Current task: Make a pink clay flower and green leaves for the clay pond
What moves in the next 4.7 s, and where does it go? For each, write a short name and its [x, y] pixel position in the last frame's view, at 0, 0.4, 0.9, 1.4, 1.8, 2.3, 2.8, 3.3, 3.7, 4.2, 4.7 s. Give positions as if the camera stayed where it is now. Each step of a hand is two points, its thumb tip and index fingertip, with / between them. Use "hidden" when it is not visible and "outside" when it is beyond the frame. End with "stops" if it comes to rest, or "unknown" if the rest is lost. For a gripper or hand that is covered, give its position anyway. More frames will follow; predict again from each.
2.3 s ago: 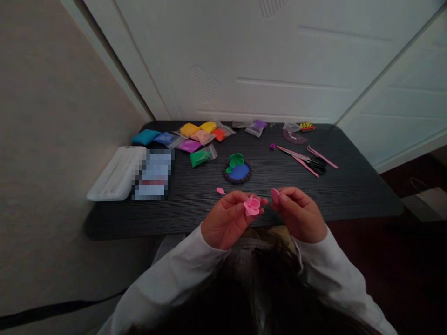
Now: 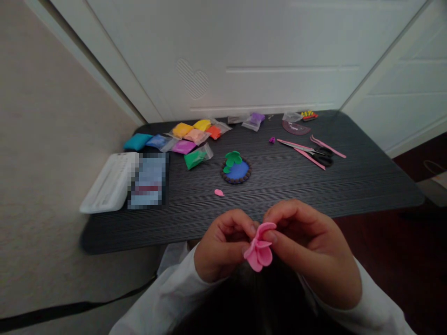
pink clay flower: [259, 250] [255, 238] [255, 224] [255, 213] [255, 212] [258, 215] [264, 224] [262, 225] [263, 224] [259, 214] [260, 216]
left hand: [254, 249]/[250, 241] [252, 236]/[250, 229] [252, 228]/[254, 215] [250, 217]/[252, 207] [251, 216]/[252, 206] [253, 222]/[251, 212] [257, 229]/[255, 220] [256, 229]/[256, 214] [256, 229]/[256, 215] [253, 220]/[253, 210] [253, 221]/[252, 211]
right hand: [264, 239]/[266, 231] [267, 236]/[263, 226] [267, 228]/[262, 218] [266, 221]/[264, 213] [267, 219]/[264, 212] [268, 222]/[264, 216] [277, 223]/[269, 218] [277, 222]/[267, 222] [275, 222]/[267, 219] [269, 223]/[266, 217] [261, 231]/[265, 217]

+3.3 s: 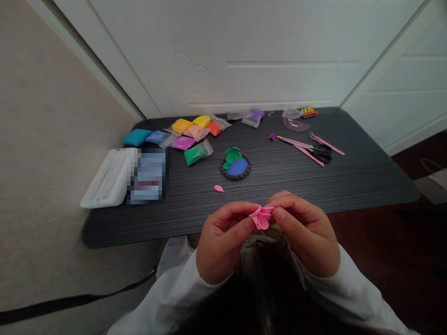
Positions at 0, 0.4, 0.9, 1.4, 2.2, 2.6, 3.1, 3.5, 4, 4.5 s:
pink clay flower: [261, 218] [262, 217] [258, 207] [260, 209] [260, 212] [259, 212] [257, 213] [245, 193] [243, 190] [240, 195]
left hand: [255, 222]/[255, 208] [255, 222]/[255, 208] [252, 213]/[252, 204] [253, 214]/[252, 205] [256, 221]/[253, 208] [255, 223]/[252, 209] [255, 222]/[253, 211] [242, 201]/[243, 192] [236, 195]/[235, 190] [235, 197]/[235, 194]
right hand: [275, 214]/[266, 215] [273, 214]/[266, 212] [268, 216]/[265, 210] [260, 224]/[264, 210] [263, 222]/[264, 213] [261, 223]/[262, 213] [263, 222]/[262, 213] [264, 209]/[260, 202] [266, 199]/[262, 195] [267, 200]/[262, 196]

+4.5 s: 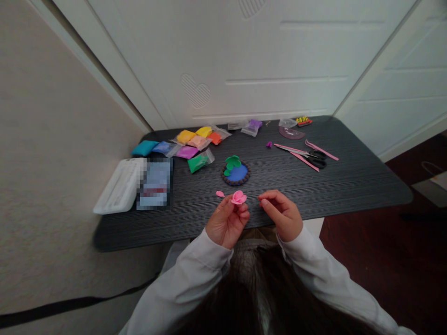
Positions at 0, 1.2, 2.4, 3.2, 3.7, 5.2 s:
pink clay flower: [239, 198] [247, 206] stops
pink clay lump: [219, 194] [219, 194] [223, 194] [253, 215] [236, 203] [220, 197]
small pink clay piece: hidden hidden hidden hidden [273, 243] [286, 177]
left hand: [235, 201]/[234, 198] [241, 204]/[239, 198] [223, 197]/[226, 190] [251, 216]/[247, 197] [239, 206]/[234, 197] [220, 195]/[216, 189]
right hand: [264, 203]/[259, 199] [263, 211]/[258, 199] [275, 200]/[270, 195] [257, 224]/[250, 213] [267, 243]/[265, 243] [289, 180]/[283, 178]

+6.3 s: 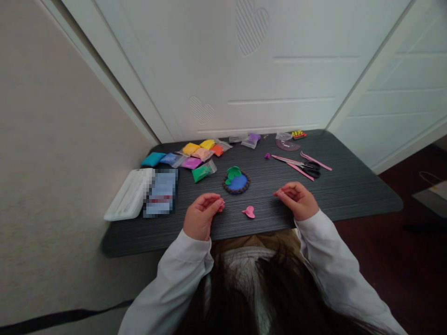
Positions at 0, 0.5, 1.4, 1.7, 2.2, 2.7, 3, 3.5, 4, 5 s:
right hand: [280, 194]/[285, 191] [278, 196]/[282, 195] [277, 194]/[275, 195] [272, 195]/[268, 190] [271, 208]/[267, 192] [271, 210]/[268, 192] [270, 210]/[267, 192] [272, 207]/[270, 190] [270, 210]/[268, 190] [272, 204]/[272, 188]

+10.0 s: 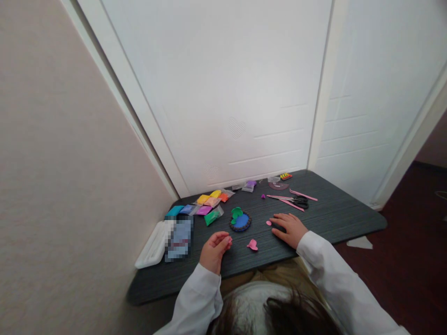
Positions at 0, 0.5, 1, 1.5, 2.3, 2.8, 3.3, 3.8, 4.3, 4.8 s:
right hand: [274, 231]/[270, 220] [275, 229]/[271, 221] [275, 229]/[272, 221] [275, 228]/[272, 221] [272, 233]/[268, 222] [272, 234]/[268, 223] [273, 234]/[268, 223] [274, 234]/[269, 217] [274, 234]/[269, 221] [268, 222]/[272, 221]

